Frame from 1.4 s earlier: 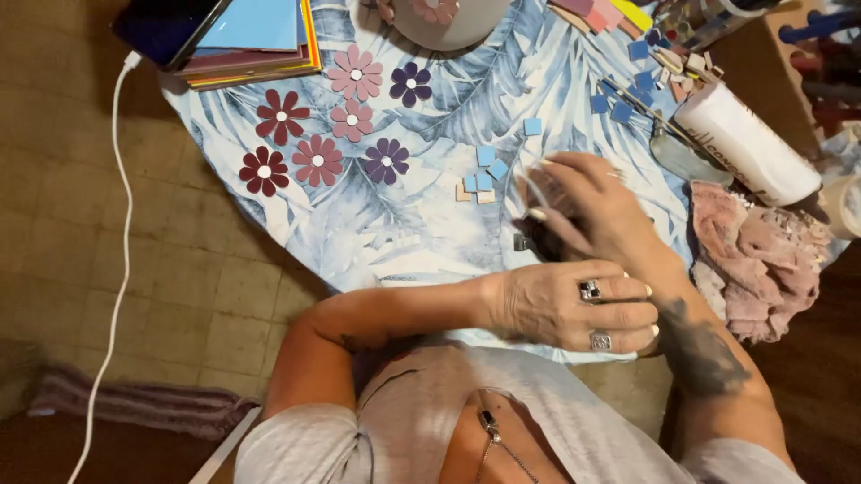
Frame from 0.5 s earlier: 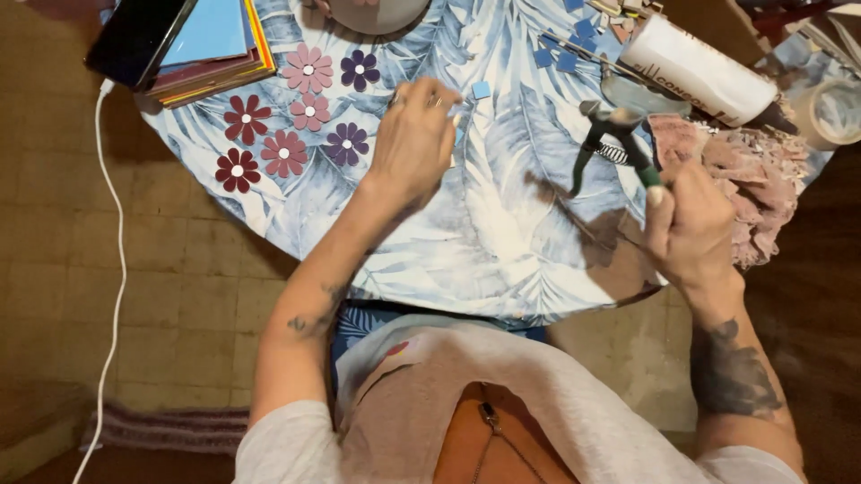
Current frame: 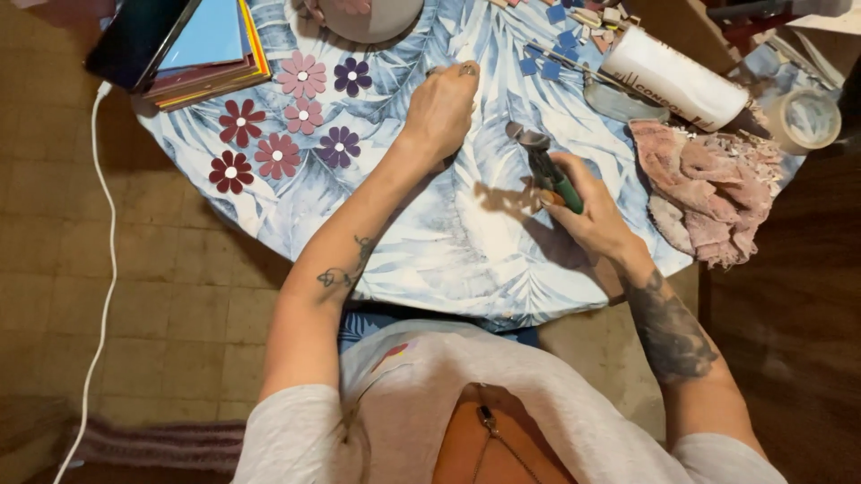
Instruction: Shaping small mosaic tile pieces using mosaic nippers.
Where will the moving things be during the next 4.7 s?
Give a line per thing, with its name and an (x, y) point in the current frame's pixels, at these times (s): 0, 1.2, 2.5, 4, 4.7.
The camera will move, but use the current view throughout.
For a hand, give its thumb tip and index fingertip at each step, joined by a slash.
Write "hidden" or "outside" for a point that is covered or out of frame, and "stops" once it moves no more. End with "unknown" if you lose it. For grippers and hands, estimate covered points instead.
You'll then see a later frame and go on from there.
green-handled mosaic nippers: (543, 164) (538, 103) (534, 118) (539, 115) (532, 123)
small light blue tile: hidden (478, 79) (485, 93) (486, 91) (483, 101)
left hand: (446, 100)/(467, 88) (471, 82)/(466, 65) (479, 93)/(482, 77) (471, 98)/(478, 79) (480, 101)/(483, 92)
right hand: (546, 202)/(546, 159) (560, 119)/(563, 102) (551, 136)/(554, 108) (561, 144)/(556, 108) (551, 135)/(561, 129)

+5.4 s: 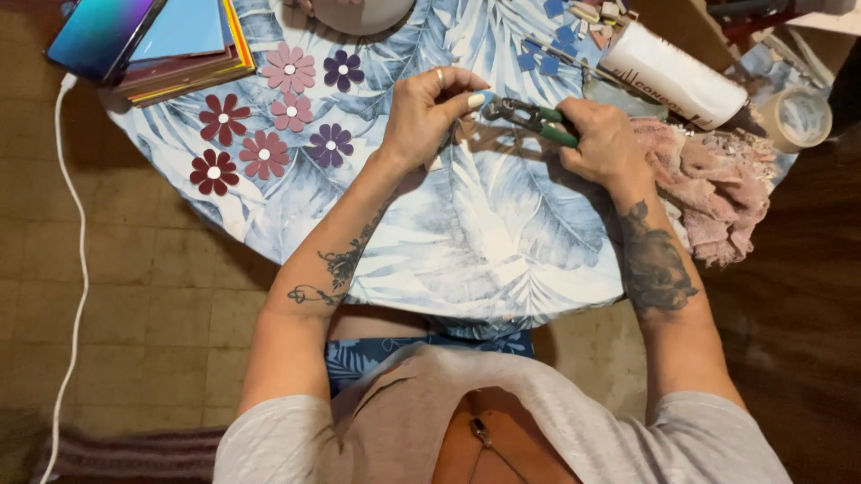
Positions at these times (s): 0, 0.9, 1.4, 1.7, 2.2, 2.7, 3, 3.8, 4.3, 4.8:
right hand: (566, 136)/(567, 132) (557, 163)/(548, 116) (546, 133)/(551, 106) (551, 130)/(553, 116) (545, 132)/(546, 110) (550, 135)/(549, 106) (548, 131)/(550, 111) (545, 134)/(547, 109) (548, 134)/(549, 123) (546, 141)/(544, 114)

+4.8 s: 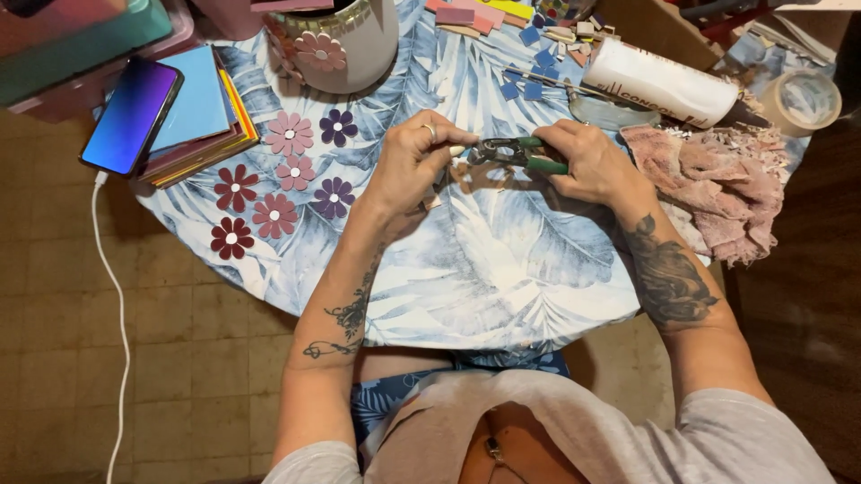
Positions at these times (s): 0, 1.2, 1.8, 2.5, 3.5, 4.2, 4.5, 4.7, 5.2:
left hand: (457, 148)/(473, 138) (462, 132)/(461, 152) (462, 140)/(459, 159) (461, 142)/(459, 162) (463, 140)/(457, 156) (458, 135)/(454, 159) (460, 143)/(453, 164) (459, 152)/(454, 165) (460, 143)/(457, 156)

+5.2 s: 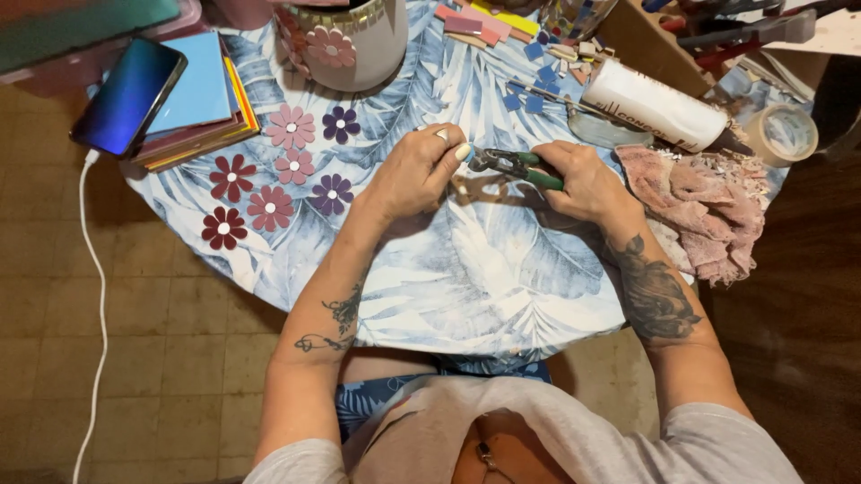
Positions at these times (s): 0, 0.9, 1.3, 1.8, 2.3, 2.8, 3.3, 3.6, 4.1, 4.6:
right hand: (532, 175)/(527, 159) (533, 174)/(529, 154) (534, 177)/(527, 152) (534, 175)/(531, 152) (534, 176)/(532, 159) (536, 175)/(532, 152) (535, 175)/(534, 153) (535, 176)/(530, 157) (535, 171)/(532, 153) (539, 174)/(546, 166)

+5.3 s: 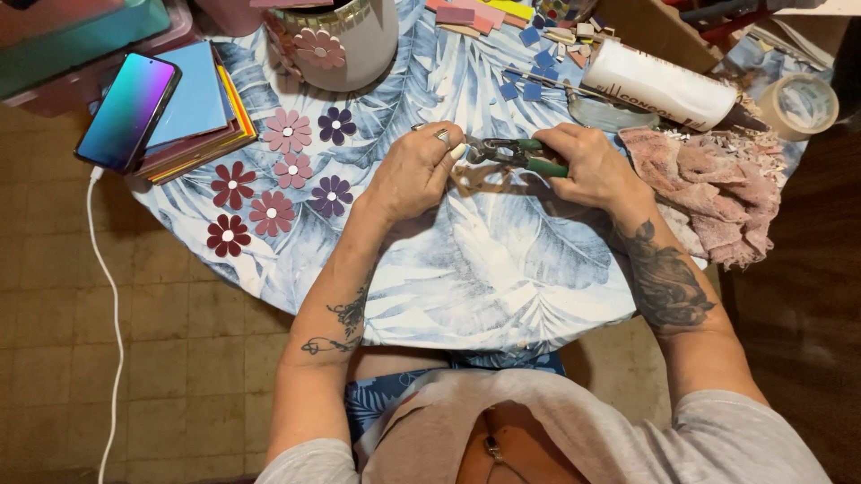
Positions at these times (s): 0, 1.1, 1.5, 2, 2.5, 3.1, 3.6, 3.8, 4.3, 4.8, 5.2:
green-handled mosaic nippers: (519, 153) (518, 153) (519, 152) (519, 152) (530, 129) (533, 127) (533, 126) (547, 150) (550, 150) (527, 145) (509, 155)
small light blue tile: (465, 149) (466, 146) (467, 147) (467, 146) (464, 134) (450, 133) (483, 161) (495, 172) (508, 167) (478, 145) (457, 144)
left hand: (459, 149)/(456, 158) (459, 144)/(458, 157) (462, 142)/(460, 156) (463, 142)/(461, 156) (459, 142)/(461, 151) (446, 136)/(452, 138) (461, 151)/(464, 153) (480, 178)/(469, 189) (502, 159)/(504, 183) (474, 133)/(477, 156) (451, 131)/(448, 156)
right hand: (536, 166)/(533, 143) (534, 167)/(531, 142) (538, 161)/(539, 147) (537, 161)/(545, 154) (548, 156)/(543, 132) (554, 155)/(546, 126) (521, 160)/(522, 136) (504, 180)/(508, 154) (507, 172)/(514, 152) (530, 172)/(527, 140) (534, 176)/(523, 148)

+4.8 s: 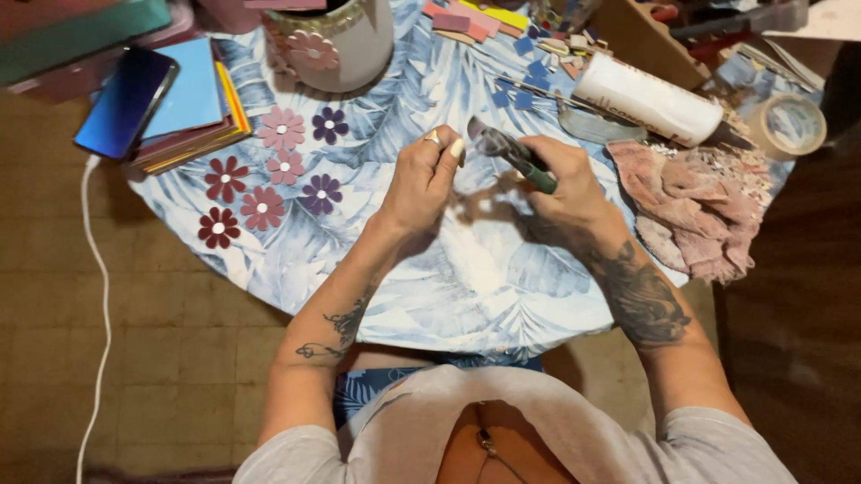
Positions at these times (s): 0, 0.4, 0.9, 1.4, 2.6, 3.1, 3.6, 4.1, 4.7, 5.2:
green-handled mosaic nippers: (513, 153) (497, 162) (496, 167) (497, 169) (499, 168) (500, 170) (518, 132) stops
small light blue tile: (461, 152) (441, 150) (443, 156) (444, 158) (443, 160) (446, 162) (433, 159) (398, 99) hidden hidden
left hand: (457, 140)/(460, 162) (435, 137)/(432, 161) (437, 148)/(434, 164) (438, 148)/(436, 168) (441, 154)/(439, 175) (441, 156)/(438, 173) (426, 154)/(434, 171) (399, 91)/(397, 94) (386, 94)/(397, 83) (419, 171)/(417, 177)
right hand: (515, 180)/(513, 148) (520, 183)/(510, 156) (520, 187)/(507, 158) (516, 182)/(510, 163) (519, 186)/(509, 160) (518, 182)/(514, 166) (535, 170)/(528, 147) (541, 168)/(533, 147) (538, 162)/(532, 143) (536, 171)/(531, 139)

